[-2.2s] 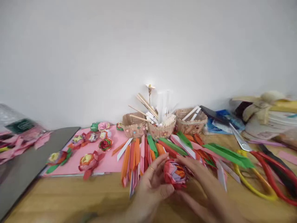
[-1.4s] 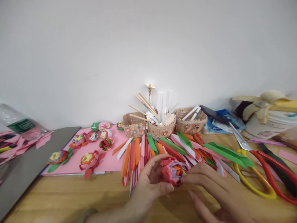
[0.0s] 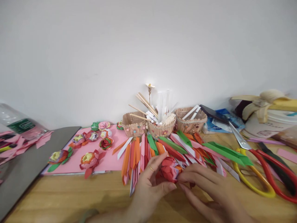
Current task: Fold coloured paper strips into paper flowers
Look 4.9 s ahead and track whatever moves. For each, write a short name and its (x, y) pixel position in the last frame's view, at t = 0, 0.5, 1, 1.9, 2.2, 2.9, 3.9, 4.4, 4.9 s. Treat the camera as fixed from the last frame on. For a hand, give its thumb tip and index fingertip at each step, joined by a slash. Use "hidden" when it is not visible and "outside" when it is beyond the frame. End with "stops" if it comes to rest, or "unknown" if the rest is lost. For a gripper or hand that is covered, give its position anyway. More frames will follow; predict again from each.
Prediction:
right hand: (184, 182)/(179, 188) (188, 183)/(180, 187) (182, 179)/(178, 187) (177, 180)/(173, 187) (176, 179)/(174, 187) (178, 180)/(178, 190) (172, 183)/(177, 192) (174, 180)/(174, 190) (171, 185)/(177, 193)

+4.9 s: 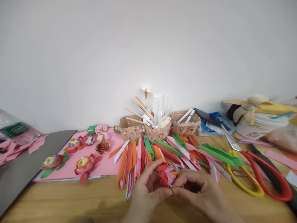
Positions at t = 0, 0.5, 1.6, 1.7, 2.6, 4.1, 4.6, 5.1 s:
left hand: (171, 192)/(164, 161) (167, 183)/(162, 158) (168, 183)/(164, 157) (168, 182)/(162, 156) (164, 178)/(160, 157) (169, 184)/(160, 162) (168, 184)/(161, 162) (167, 185)/(165, 166)
right hand: (166, 187)/(171, 196) (172, 180)/(173, 192) (174, 178)/(171, 185) (176, 177)/(171, 184) (181, 176)/(173, 176) (186, 190)/(165, 178) (178, 177)/(171, 181) (180, 182)/(174, 187)

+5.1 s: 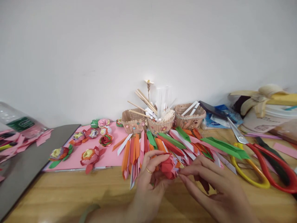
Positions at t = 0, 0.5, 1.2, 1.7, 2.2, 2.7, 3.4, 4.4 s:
red paper flower with lilac inner petals: (170, 167) (171, 169) (173, 171) (172, 170) (173, 170) (172, 170) (173, 171) (173, 172)
left hand: (171, 176)/(170, 157) (175, 182)/(173, 161) (176, 188)/(171, 162) (176, 187)/(171, 161) (177, 188)/(172, 161) (177, 186)/(172, 161) (177, 191)/(170, 162) (178, 193)/(171, 164)
right hand: (185, 173)/(179, 177) (183, 171)/(176, 176) (188, 173)/(179, 178) (182, 173)/(176, 183) (188, 174)/(178, 184) (184, 173)/(177, 181) (181, 173)/(178, 184) (178, 175)/(178, 187)

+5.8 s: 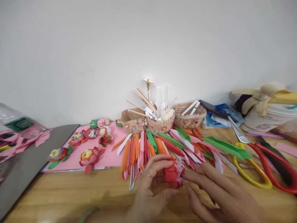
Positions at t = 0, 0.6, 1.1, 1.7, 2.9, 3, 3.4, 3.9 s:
left hand: (178, 194)/(173, 165) (179, 195)/(171, 166) (178, 193)/(170, 165) (179, 194)/(170, 164) (179, 197)/(173, 167) (180, 200)/(175, 169) (181, 200)/(174, 168) (173, 190)/(176, 169)
right hand: (192, 181)/(181, 178) (188, 182)/(179, 185) (180, 176)/(179, 189) (183, 174)/(181, 188) (181, 181)/(183, 195) (182, 182)/(186, 197) (180, 181)/(184, 196) (181, 182)/(188, 196)

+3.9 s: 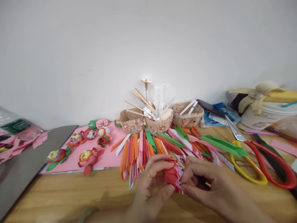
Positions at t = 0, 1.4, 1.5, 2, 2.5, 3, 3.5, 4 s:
red paper flower with lilac inner petals: (173, 176) (169, 166) (169, 166) (170, 166) (171, 165) (171, 166) (170, 166) (171, 168)
left hand: (172, 189)/(174, 168) (165, 172)/(164, 151) (163, 170)/(163, 152) (163, 172)/(165, 157) (170, 176)/(166, 150) (170, 176)/(167, 151) (170, 179)/(165, 153) (172, 181)/(169, 156)
right hand: (179, 180)/(186, 194) (191, 172)/(176, 170) (189, 168)/(178, 167) (181, 168)/(175, 174) (179, 166)/(181, 176) (184, 168)/(178, 174) (181, 168)/(179, 176) (181, 171)/(179, 183)

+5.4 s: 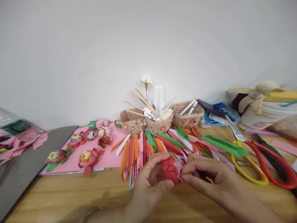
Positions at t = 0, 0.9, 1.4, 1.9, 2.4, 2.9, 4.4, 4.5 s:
left hand: (173, 183)/(167, 157) (173, 181)/(168, 157) (175, 185)/(172, 159) (175, 184)/(170, 159) (176, 185)/(171, 159) (170, 177)/(164, 156) stops
right hand: (178, 170)/(182, 184) (180, 168)/(182, 183) (182, 176)/(189, 188) (180, 174)/(181, 185) (181, 173)/(183, 184) (190, 174)/(177, 168) (187, 172)/(182, 179) (186, 173)/(183, 180)

